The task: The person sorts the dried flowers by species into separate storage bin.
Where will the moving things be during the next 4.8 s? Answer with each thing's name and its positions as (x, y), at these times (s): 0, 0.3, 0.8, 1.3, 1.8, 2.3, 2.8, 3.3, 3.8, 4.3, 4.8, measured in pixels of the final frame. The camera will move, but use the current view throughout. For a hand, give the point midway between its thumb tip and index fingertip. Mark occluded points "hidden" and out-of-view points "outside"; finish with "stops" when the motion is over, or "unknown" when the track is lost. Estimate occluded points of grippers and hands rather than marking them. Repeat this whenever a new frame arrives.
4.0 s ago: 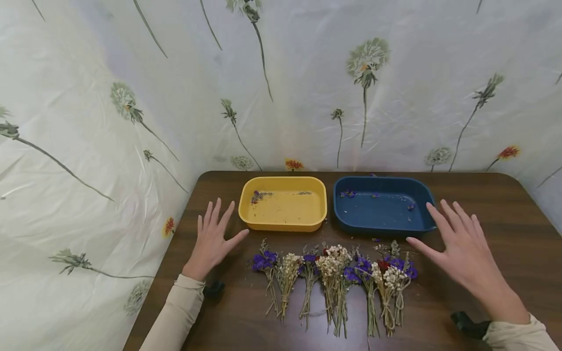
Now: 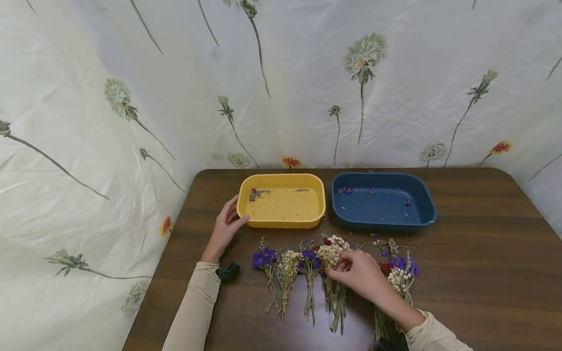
white and red dried flower bunch: (336, 260) (335, 262) (336, 263) (336, 263) (335, 262) (334, 260) (328, 261) (325, 261) (327, 254) (323, 246) (313, 230)
right hand: (340, 268) (343, 266) (343, 266) (337, 263) (341, 267) (340, 261) (336, 263) (334, 265) (334, 259) (331, 248) (327, 234)

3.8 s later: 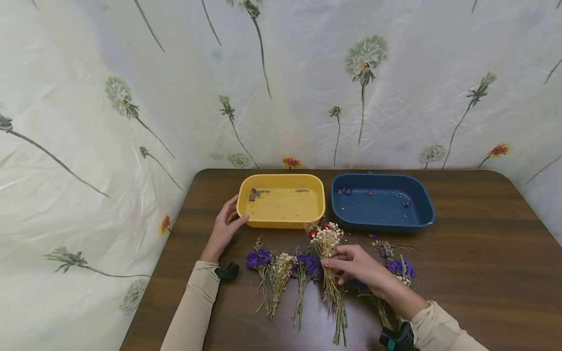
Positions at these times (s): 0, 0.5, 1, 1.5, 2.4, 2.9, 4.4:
white and red dried flower bunch: (327, 253) (323, 245) (313, 230) (313, 222) (302, 205) (287, 198) (274, 201)
right hand: (333, 259) (331, 248) (327, 234) (324, 228) (313, 212) (300, 203) (290, 206)

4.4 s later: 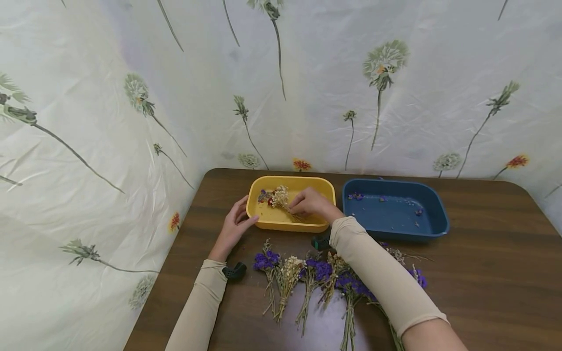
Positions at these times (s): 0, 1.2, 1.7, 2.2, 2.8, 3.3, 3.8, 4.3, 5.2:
cream dried flower bunch: (289, 279) (289, 279) (289, 279) (289, 279) (289, 279) (287, 278) (290, 273) (291, 268) (291, 265)
right hand: (300, 208) (306, 209) (306, 228) (308, 253) (302, 281) (302, 284) (301, 281) (301, 275) (306, 272)

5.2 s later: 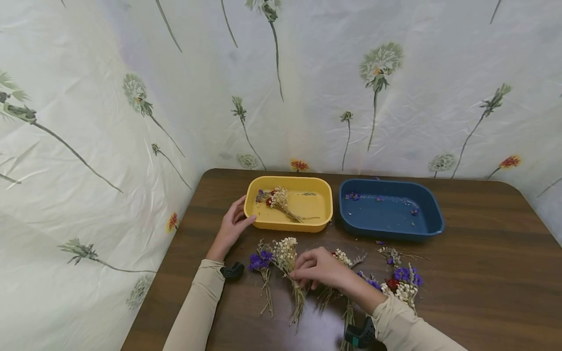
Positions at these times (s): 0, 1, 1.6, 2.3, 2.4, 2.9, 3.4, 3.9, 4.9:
cream dried flower bunch: (288, 264) (302, 237) (306, 217) (302, 197) (299, 198) (295, 198) (291, 200) stops
right hand: (303, 271) (316, 240) (319, 219) (314, 203) (314, 202) (311, 202) (308, 206) (308, 209) (315, 202)

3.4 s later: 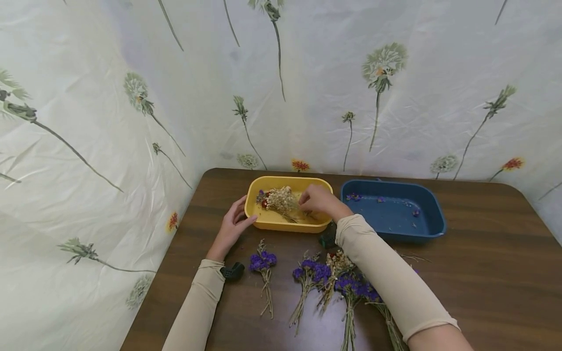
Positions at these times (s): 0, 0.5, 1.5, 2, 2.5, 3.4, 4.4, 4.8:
right hand: (309, 206) (309, 209) (316, 202) (327, 209) (336, 221) (349, 268) stops

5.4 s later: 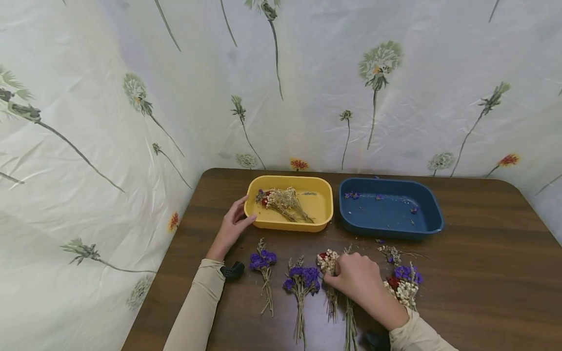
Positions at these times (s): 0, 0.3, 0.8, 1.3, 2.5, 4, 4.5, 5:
white and red dried flower bunch: (329, 272) (335, 267) (338, 264) (330, 263) (327, 230) (293, 205) (284, 209) (284, 213)
right hand: (343, 273) (345, 270) (346, 266) (344, 263) (341, 231) (304, 205) (297, 211) (297, 214)

